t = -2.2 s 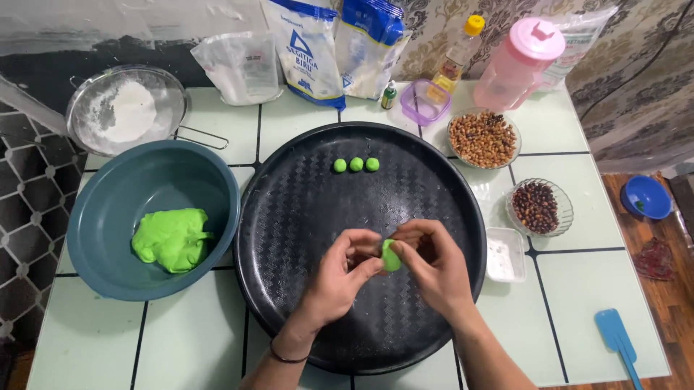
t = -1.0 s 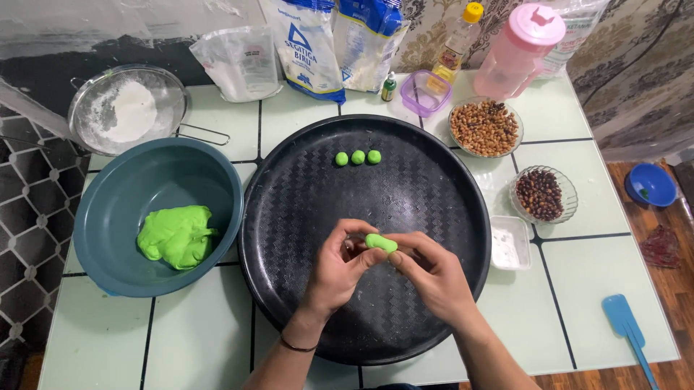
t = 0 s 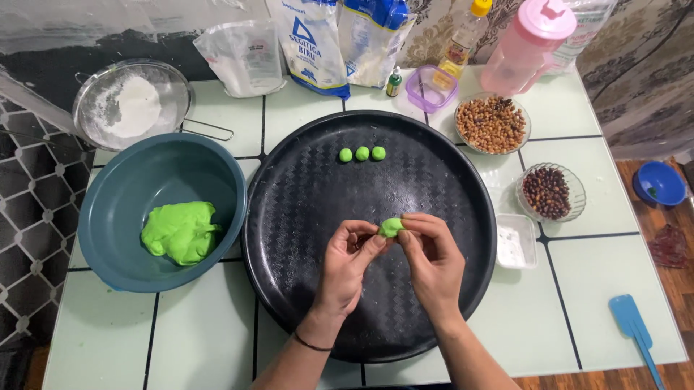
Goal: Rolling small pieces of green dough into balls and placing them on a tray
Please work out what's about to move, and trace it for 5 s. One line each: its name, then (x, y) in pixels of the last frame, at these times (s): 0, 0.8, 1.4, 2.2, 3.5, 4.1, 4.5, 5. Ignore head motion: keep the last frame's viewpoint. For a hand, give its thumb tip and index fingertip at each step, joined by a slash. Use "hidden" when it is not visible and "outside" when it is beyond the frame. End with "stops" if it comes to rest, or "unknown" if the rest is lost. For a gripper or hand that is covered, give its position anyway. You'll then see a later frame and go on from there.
small green dough piece: (391, 227) (397, 192) (386, 208) (385, 234) (375, 228) (375, 219) (366, 192) (370, 204)
left hand: (381, 236)/(375, 228) (392, 234)/(400, 208) (384, 210)/(382, 195) (381, 229)/(386, 222) (382, 234)/(384, 216) (378, 225)/(381, 210) (367, 198)/(365, 183) (377, 214)/(372, 191)
right hand: (403, 231)/(405, 221) (404, 201)/(407, 197) (395, 218)/(395, 197) (394, 232)/(384, 223) (383, 225)/(381, 216) (382, 215)/(383, 220) (371, 192)/(373, 182) (374, 204)/(377, 196)

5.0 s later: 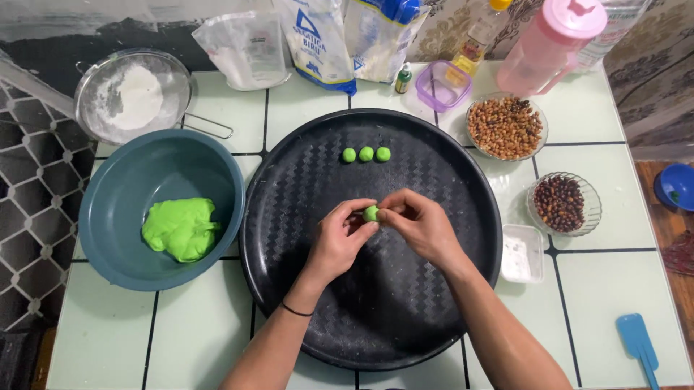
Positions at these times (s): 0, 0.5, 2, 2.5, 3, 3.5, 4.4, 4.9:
small green dough piece: (371, 214) (348, 232) (347, 248) (353, 247) hidden hidden hidden hidden
left hand: (377, 225)/(374, 200) (342, 193)/(372, 179) (325, 213)/(357, 185) (335, 213)/(363, 193) (330, 213)/(370, 191) (319, 223)/(364, 196) (374, 248)/(411, 238) (345, 222)/(389, 206)
right hand: (375, 215)/(378, 207) (358, 237)/(351, 231) (349, 256)/(352, 241) (363, 246)/(360, 237) (338, 295)/(349, 233) (319, 356)/(308, 285) (334, 334)/(332, 263) (335, 324)/(323, 264)

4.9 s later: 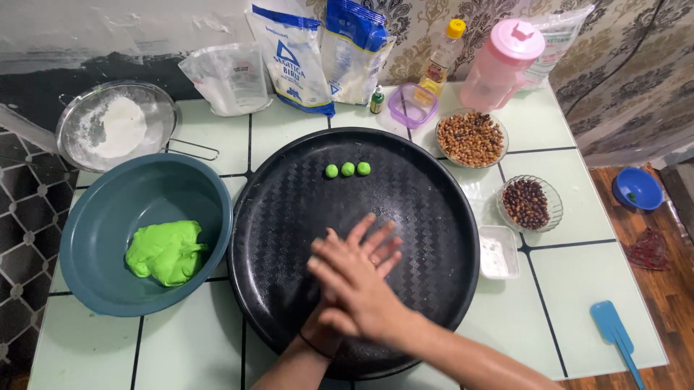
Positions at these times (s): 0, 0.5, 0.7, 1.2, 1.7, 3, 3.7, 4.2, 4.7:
small green dough piece: hidden (324, 223) (320, 222) (331, 230) (343, 270) hidden hidden hidden hidden
left hand: (329, 231)/(370, 214) (314, 193)/(328, 175) (310, 195)/(323, 172) (308, 195)/(335, 180) (321, 227)/(352, 214) (329, 254)/(381, 239) (314, 230)/(360, 207) (305, 226)/(358, 207) (311, 234)/(357, 212)
right hand: (325, 321)/(311, 266) (393, 114)/(407, 103) (389, 116)/(404, 113) (371, 223)/(358, 191) (363, 313)/(346, 271) (321, 367)/(307, 286) (311, 318)/(309, 258) (322, 278)/(326, 224) (325, 317)/(319, 264)

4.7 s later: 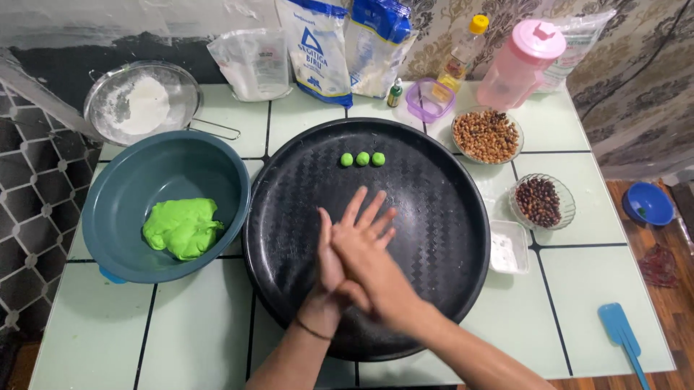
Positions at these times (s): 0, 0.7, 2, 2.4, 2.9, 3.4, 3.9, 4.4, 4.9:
left hand: (329, 212)/(374, 194) (345, 225)/(382, 202) (341, 195)/(372, 180) (342, 211)/(381, 200) (343, 220)/(383, 204) (340, 213)/(376, 193) (351, 213)/(393, 211) (347, 220)/(372, 197) (385, 258)/(405, 232)
right hand: (341, 287)/(338, 237) (356, 312)/(338, 248) (338, 245)/(342, 196) (337, 263)/(346, 204) (327, 279)/(331, 227) (343, 268)/(351, 215) (352, 278)/(359, 218) (358, 280)/(358, 220) (380, 274)/(389, 214)

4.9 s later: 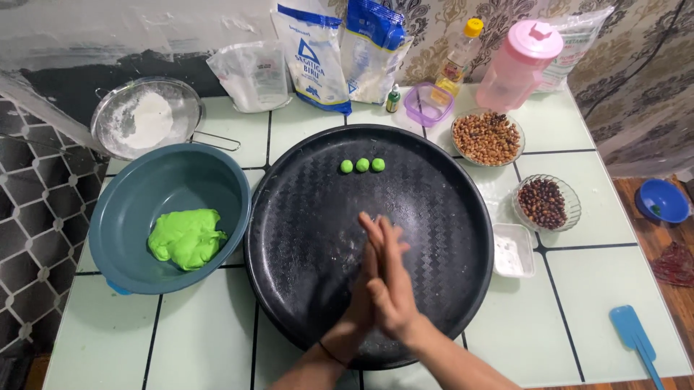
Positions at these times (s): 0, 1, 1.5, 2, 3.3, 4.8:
left hand: (383, 262)/(401, 236) (367, 245)/(379, 211) (337, 225)/(372, 199) (362, 239)/(384, 213) (353, 229)/(375, 208) (344, 222)/(385, 210)
right hand: (374, 279)/(383, 219) (364, 294)/(367, 224) (349, 305)/(351, 237) (361, 268)/(377, 211) (370, 270)/(378, 215) (352, 289)/(351, 231)

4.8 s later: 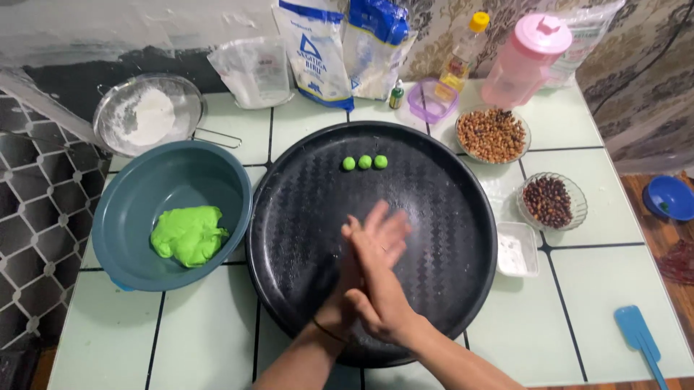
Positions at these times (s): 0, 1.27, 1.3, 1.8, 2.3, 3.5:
left hand: (347, 223)/(388, 210) (372, 238)/(397, 222) (358, 229)/(389, 213) (353, 229)/(378, 207) (351, 218)/(399, 212) (358, 226)/(393, 214)

